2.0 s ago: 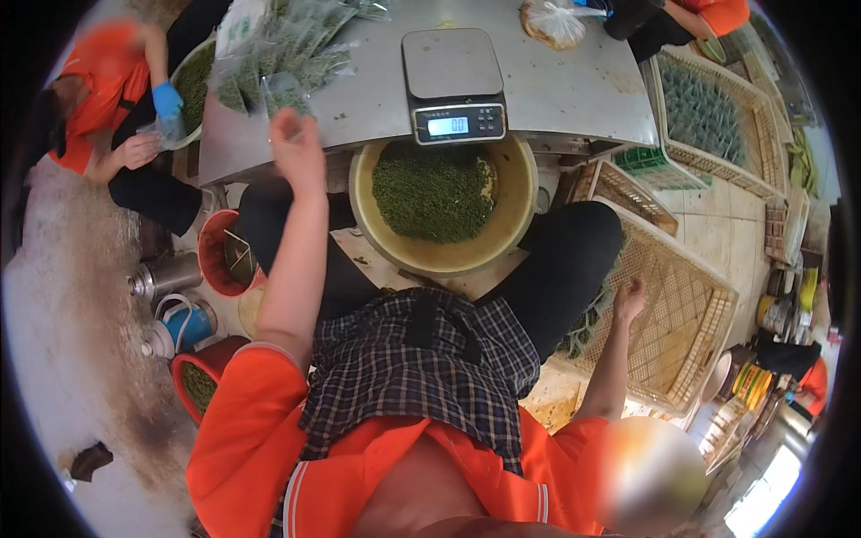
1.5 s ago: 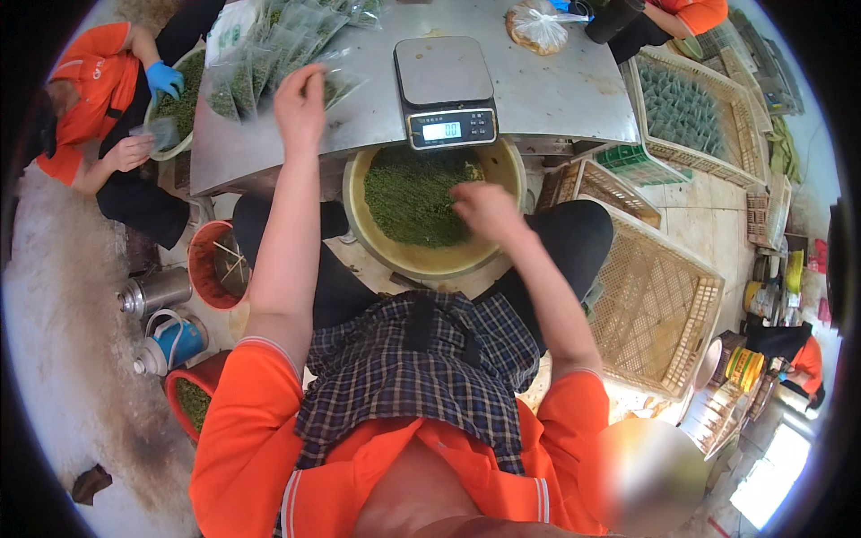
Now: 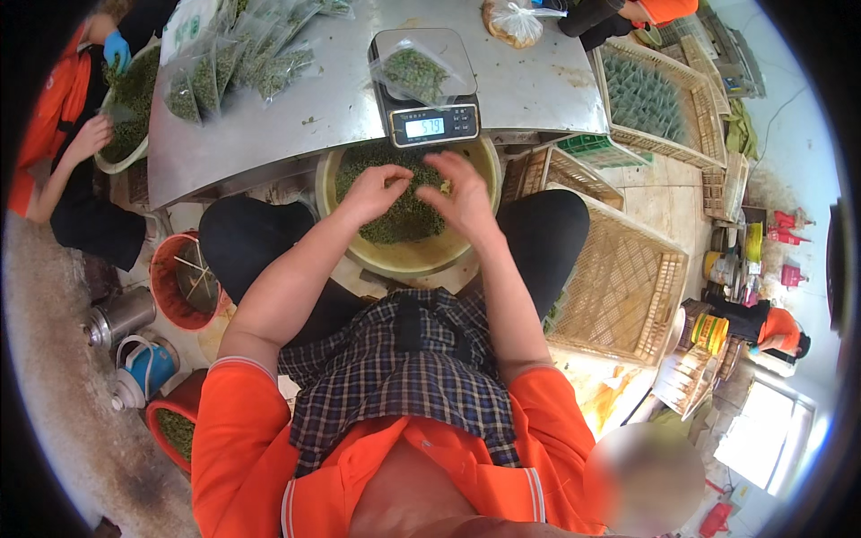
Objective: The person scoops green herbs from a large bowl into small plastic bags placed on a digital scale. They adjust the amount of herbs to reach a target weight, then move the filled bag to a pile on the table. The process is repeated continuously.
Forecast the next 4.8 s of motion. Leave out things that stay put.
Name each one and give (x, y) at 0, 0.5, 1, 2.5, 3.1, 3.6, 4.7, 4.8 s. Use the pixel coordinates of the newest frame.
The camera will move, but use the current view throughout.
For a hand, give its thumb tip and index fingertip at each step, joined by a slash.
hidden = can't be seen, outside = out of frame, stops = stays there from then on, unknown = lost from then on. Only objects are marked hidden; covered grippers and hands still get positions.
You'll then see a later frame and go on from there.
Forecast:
left hand: (406, 183)/(409, 176) (406, 175)/(410, 167) (411, 175)/(415, 169) (421, 172)/(431, 176) (416, 194)/(419, 176) (416, 177)/(421, 175) (417, 188)/(421, 179) (420, 184)/(424, 179)
right hand: (432, 176)/(437, 160) (456, 98)/(459, 97) (494, 107)/(489, 106) (440, 194)/(443, 182) (449, 132)/(457, 112) (464, 142)/(470, 135) (479, 129)/(477, 127) (479, 141)/(475, 141)

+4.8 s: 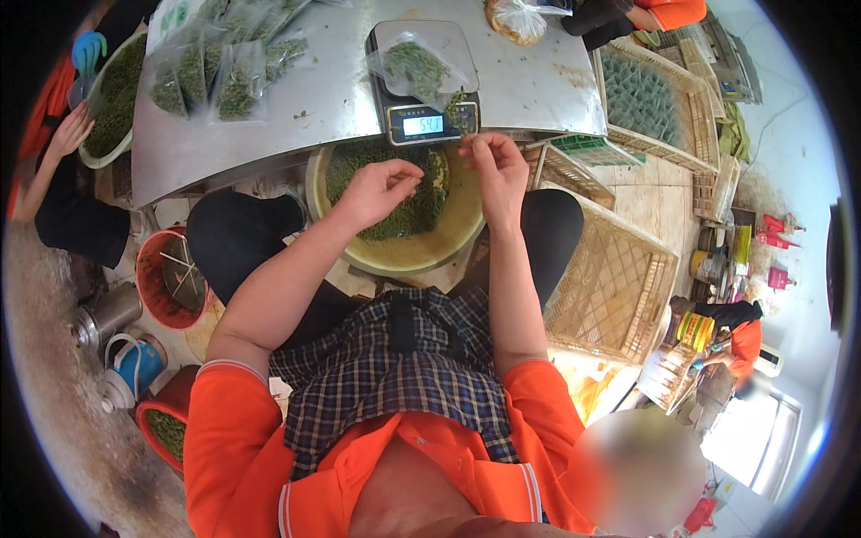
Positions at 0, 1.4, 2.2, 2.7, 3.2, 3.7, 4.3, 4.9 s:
small clear plastic bag of green herbs: (417, 70) (417, 70) (417, 70) (417, 70) (417, 70) (417, 70) (417, 70) (400, 104)
small clump of green herb sprigs: hidden (454, 100) (406, 189) (408, 197) (406, 185) (406, 191) (400, 192) hidden
left hand: (414, 182)/(418, 176) (410, 178)/(408, 169) (407, 200)/(407, 179) (407, 205)/(405, 191) (402, 201)/(406, 159) (399, 202)/(403, 178) (398, 199)/(406, 184) (382, 141)/(361, 99)
right hand: (477, 140)/(473, 140) (461, 110)/(461, 106) (418, 197)/(420, 187) (423, 203)/(425, 196) (415, 184)/(416, 178) (417, 189)/(414, 184) (465, 117)/(459, 101) (403, 125)/(391, 113)

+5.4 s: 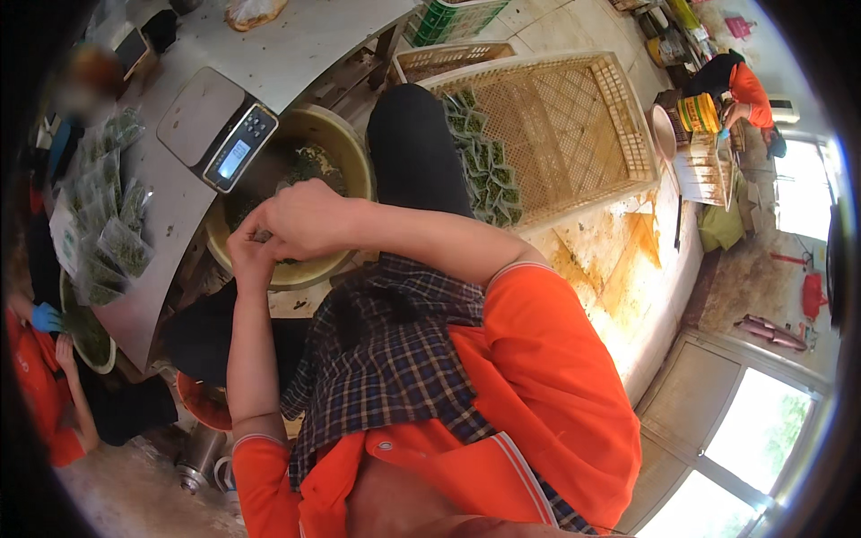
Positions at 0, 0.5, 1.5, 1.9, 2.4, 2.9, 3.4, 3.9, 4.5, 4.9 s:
small clear plastic bag of green herbs: (325, 108) (470, 71) hidden hidden hidden hidden hidden hidden hidden hidden
small clear plastic bag of green herbs: (125, 252) (125, 252) (140, 188) (192, 133) (189, 140) stops
left hand: (283, 228)/(273, 203) (322, 160)/(287, 101) (134, 188)/(131, 179) (194, 157)/(194, 137) (264, 218)/(266, 209) (261, 208)/(261, 198) (278, 219)/(278, 203) (237, 220)/(235, 206) (240, 216)/(239, 204) (246, 206)/(251, 196)
right hand: (282, 254)/(266, 233) (492, 87)/(493, 80) (302, 179)/(290, 172) (324, 239)/(329, 235) (292, 239)/(293, 235) (290, 190)/(285, 188) (246, 135)/(239, 122) (291, 251)/(299, 238) (261, 151)/(269, 144) (274, 160)/(273, 153)

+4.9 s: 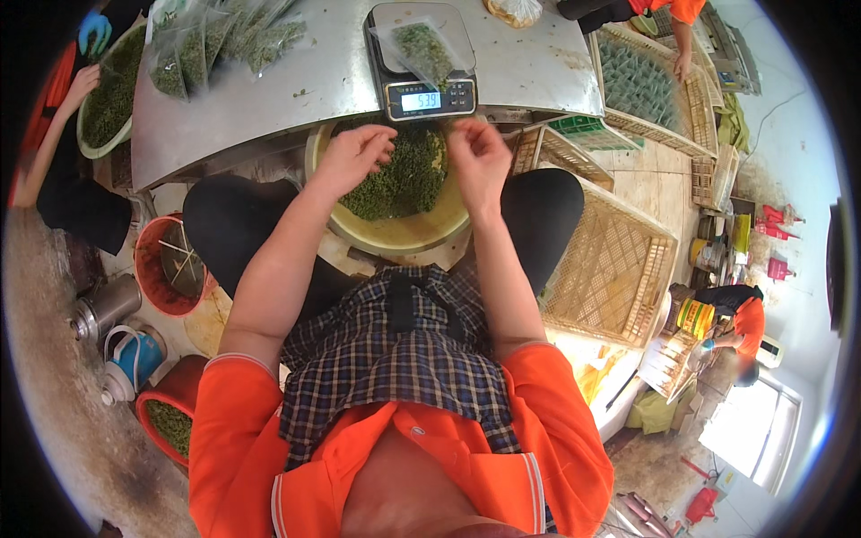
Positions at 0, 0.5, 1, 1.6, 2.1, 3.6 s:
left hand: (388, 141)/(394, 136) (410, 166)/(415, 162) (389, 145)/(393, 137) (390, 154)/(397, 144) (375, 118)/(365, 83) (353, 117)/(356, 109)
right hand: (455, 135)/(457, 128) (419, 171)/(425, 163) (469, 120)/(471, 121) (448, 146)/(452, 136) (434, 72)/(433, 64) (435, 138)/(419, 131)

